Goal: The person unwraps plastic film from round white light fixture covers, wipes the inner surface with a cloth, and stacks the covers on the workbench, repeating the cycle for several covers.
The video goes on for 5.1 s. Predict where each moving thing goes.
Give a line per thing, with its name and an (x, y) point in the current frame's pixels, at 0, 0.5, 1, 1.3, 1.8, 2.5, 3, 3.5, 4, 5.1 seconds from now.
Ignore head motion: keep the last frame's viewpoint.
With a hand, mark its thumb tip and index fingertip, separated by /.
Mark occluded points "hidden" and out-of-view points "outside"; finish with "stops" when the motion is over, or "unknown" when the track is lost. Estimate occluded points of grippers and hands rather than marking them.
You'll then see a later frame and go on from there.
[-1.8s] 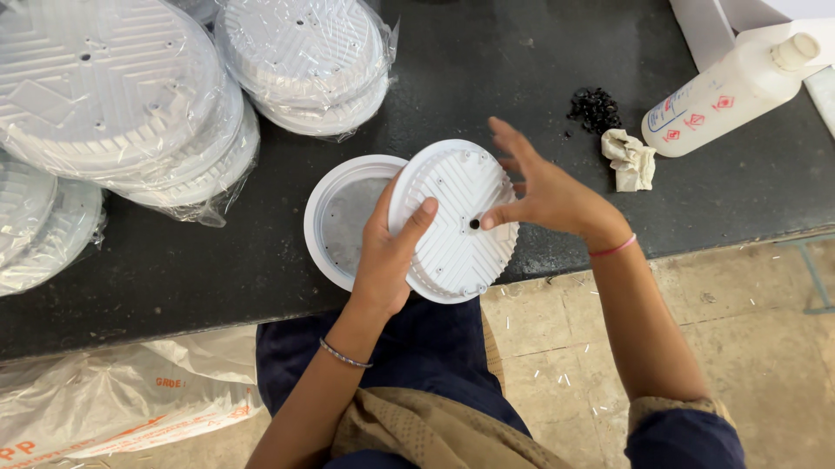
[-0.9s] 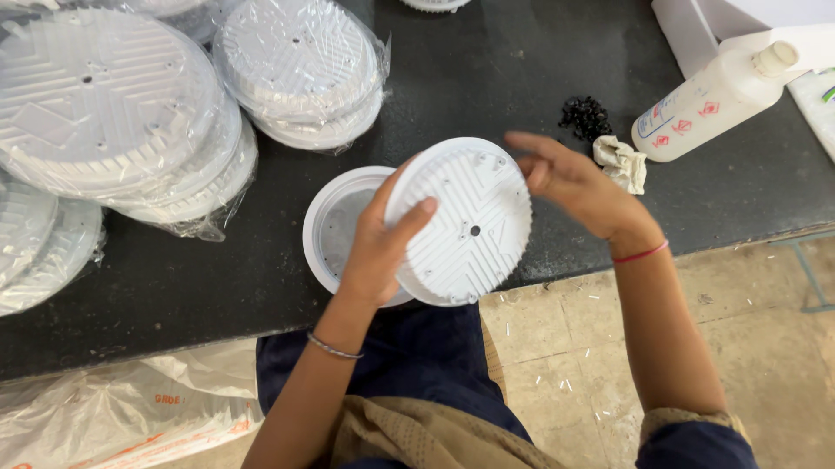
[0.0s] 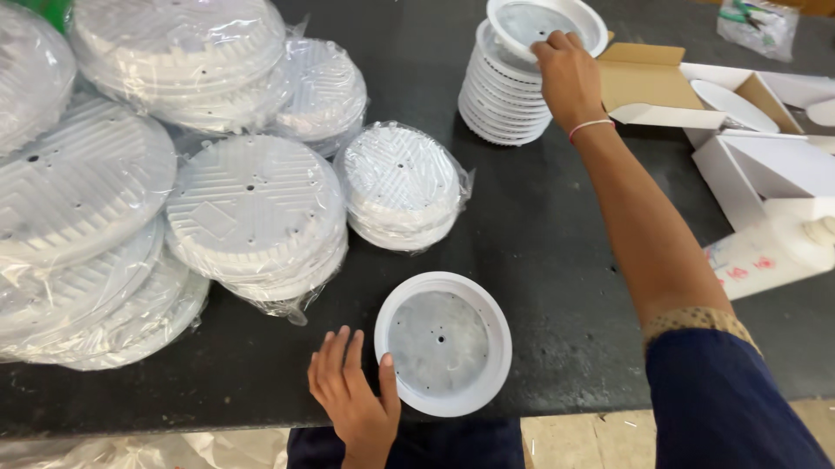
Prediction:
round white light cover: (442, 343) (442, 343) (442, 343) (442, 343) (469, 311) (451, 337) (459, 338) (459, 338) (471, 336) (540, 43)
small black grommet: (619, 276) (619, 276) (619, 276) (619, 276) (619, 276) (610, 277) (572, 276) (558, 294) (575, 292) (575, 292)
left hand: (388, 355)/(356, 334) (379, 359)/(351, 333) (355, 377)/(337, 348) (342, 364)/(327, 335) (335, 333)/(351, 300) (392, 332)/(403, 309) (396, 334)/(407, 309) (404, 336)/(409, 310) (429, 356)/(419, 308) (416, 348)/(408, 320)

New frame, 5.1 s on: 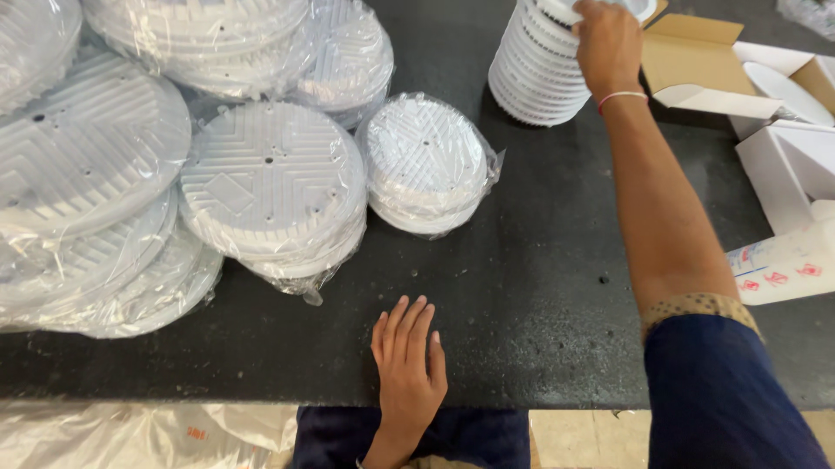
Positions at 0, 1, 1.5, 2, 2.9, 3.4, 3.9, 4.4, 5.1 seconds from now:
round white light cover: hidden outside outside outside (513, 296) (494, 340) (485, 346) (469, 342) (442, 356)
round white light cover: hidden (217, 34) (212, 29) (227, 29) (534, 265) (524, 339) (518, 347) (515, 343) (494, 356)
clear plastic wrapper: hidden (211, 14) (202, 5) outside (517, 299) (503, 344) (496, 353) (496, 350) (470, 362)
left hand: (433, 336)/(427, 307) (430, 343)/(425, 316) (424, 348)/(421, 323) (422, 347)/(419, 324) (465, 331)/(452, 287) (512, 334)/(501, 293) (497, 331)/(492, 323) (477, 334)/(479, 295) (451, 342)/(446, 322)
right hand: (580, 21)/(575, 6) outside/(301, 14) outside outside (560, 259)/(576, 254) (532, 322)/(520, 288) (526, 322)/(528, 314) (550, 322)/(555, 288) (521, 366)/(530, 366)

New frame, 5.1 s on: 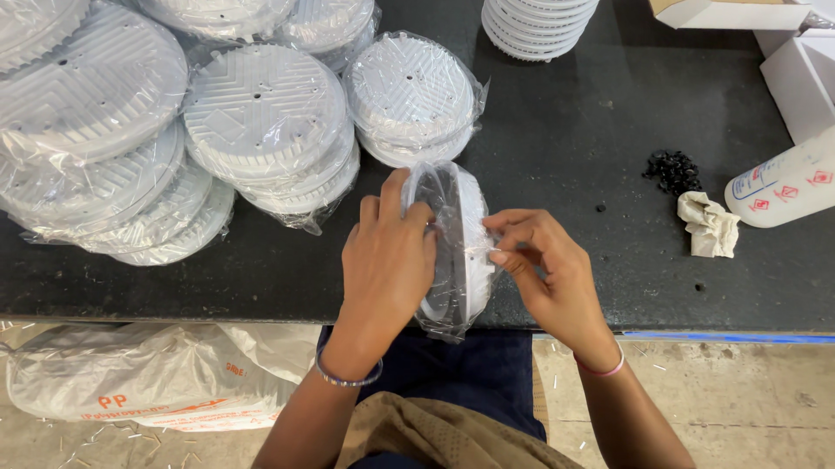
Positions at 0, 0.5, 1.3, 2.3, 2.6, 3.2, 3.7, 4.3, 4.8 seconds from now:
round white light cover: (424, 245) (469, 257) (516, 267) (524, 272) (521, 271) (534, 239) (512, 198) (521, 192) (515, 197)
round white light cover: (472, 244) (518, 265) (510, 278) (520, 283) (517, 281) (531, 248) (512, 206) (519, 200) (513, 206)
clear plastic wrapper: (450, 250) (505, 253) (560, 254) (562, 281) (558, 277) (462, 255) (413, 276) (295, 358) hidden
left hand: (433, 235)/(427, 216) (522, 191)/(529, 183) (644, 312)/(670, 321) (470, 219)/(463, 223) (463, 219)/(458, 222) (367, 206)/(378, 217) (374, 283)/(366, 267) (277, 330)/(271, 335) (307, 300)/(302, 294)
right hand: (498, 250)/(505, 248) (572, 205)/(546, 193) (623, 259)/(652, 194) (616, 274)/(603, 256) (639, 261)/(630, 256) (606, 237)/(597, 241) (577, 216)/(571, 221) (582, 214)/(579, 218) (575, 215)/(567, 218)

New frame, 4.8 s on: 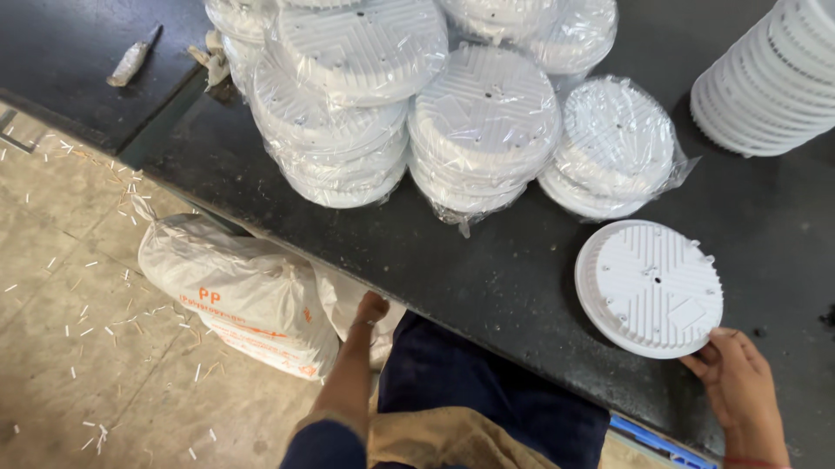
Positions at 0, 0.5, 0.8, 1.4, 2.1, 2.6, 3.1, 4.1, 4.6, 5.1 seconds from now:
round white light cover: (652, 285) (627, 285) (619, 284) (630, 289) (635, 290) (634, 289) (633, 291) (635, 292) (652, 315) (701, 362)
round white light cover: (646, 293) (618, 292) (609, 290) (625, 295) (627, 296) (627, 296) (629, 297) (631, 299) (628, 283) (640, 291)
small black grommet: (758, 332) (758, 332) (758, 332) (752, 331) (652, 284) (651, 285) (644, 287) (641, 287) (660, 311) (708, 358)
left hand: (397, 290)/(393, 282) (375, 360)/(381, 364) (512, 285)/(520, 272) (566, 268)/(570, 249) (571, 270)/(577, 248) (570, 272)/(577, 247) (570, 273)/(575, 248) (559, 263)/(576, 252) (592, 284)/(599, 275) (563, 268)/(564, 247)
right hand: (718, 334)/(706, 333) (700, 339)/(686, 339) (709, 340)/(705, 335) (752, 329)/(762, 326) (658, 292)/(656, 278) (661, 291)/(659, 274) (650, 295)/(650, 222) (656, 287)/(694, 220) (752, 353)/(713, 331) (793, 413)/(772, 394)

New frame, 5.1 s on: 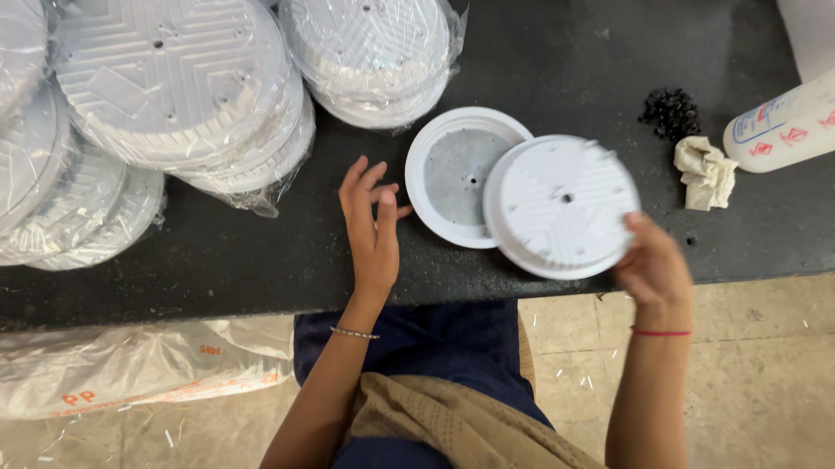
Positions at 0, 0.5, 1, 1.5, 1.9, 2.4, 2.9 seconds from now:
round white light cover: (562, 206) (721, 174) (585, 170) (561, 180) stops
round white light cover: (470, 177) (476, 179) (410, 208) (389, 211) stops
small black grommet: (568, 198) (680, 183) (578, 174) (557, 183) stops
crumpled white cloth: (706, 172) (706, 172) (706, 172) (706, 172) (706, 172) (691, 167) outside
white plastic solvent bottle: (783, 128) (783, 128) (783, 128) (783, 128) (783, 128) (783, 128) (829, 107)
left hand: (387, 193)/(385, 167) (416, 199)/(387, 162) (343, 223)/(307, 183) (305, 227)/(279, 208) (297, 230)/(275, 219) (393, 266)/(380, 248) (361, 265)/(348, 247)
right hand: (639, 214)/(622, 205) (726, 230)/(769, 216) (581, 228)/(581, 217) (661, 221)/(667, 208) (686, 220)/(690, 212) (686, 176)/(700, 157) outside

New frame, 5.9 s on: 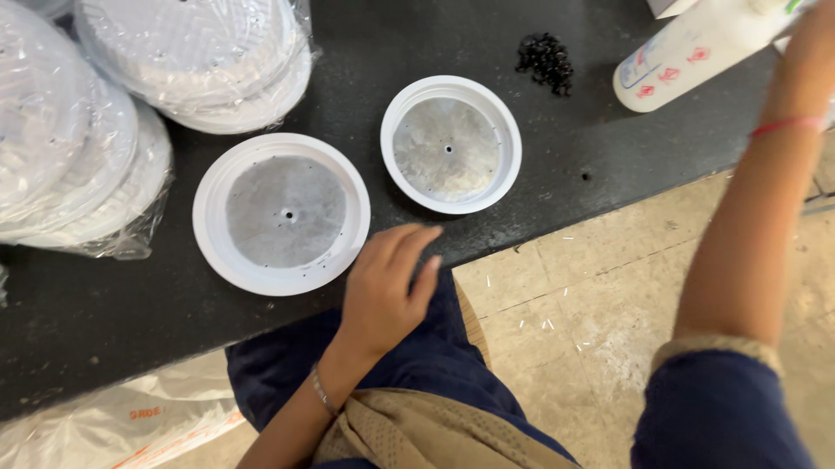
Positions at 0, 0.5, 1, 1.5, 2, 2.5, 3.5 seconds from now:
crumpled white cloth: hidden (524, 96) (448, 59) (380, 88) (380, 182) (514, 194) (572, 169)
left hand: (437, 260)/(432, 227) (503, 211)/(490, 176) (492, 202)/(488, 177) (489, 211)/(490, 188) (491, 215)/(495, 187) (506, 303)/(499, 289) (456, 213)/(464, 199)
right hand: (791, 1)/outside (523, 108)/(528, 92) (461, 76)/(453, 57) (410, 116)/(387, 91) (415, 185)/(385, 184) (548, 196)/(514, 189) (577, 168)/(579, 151)

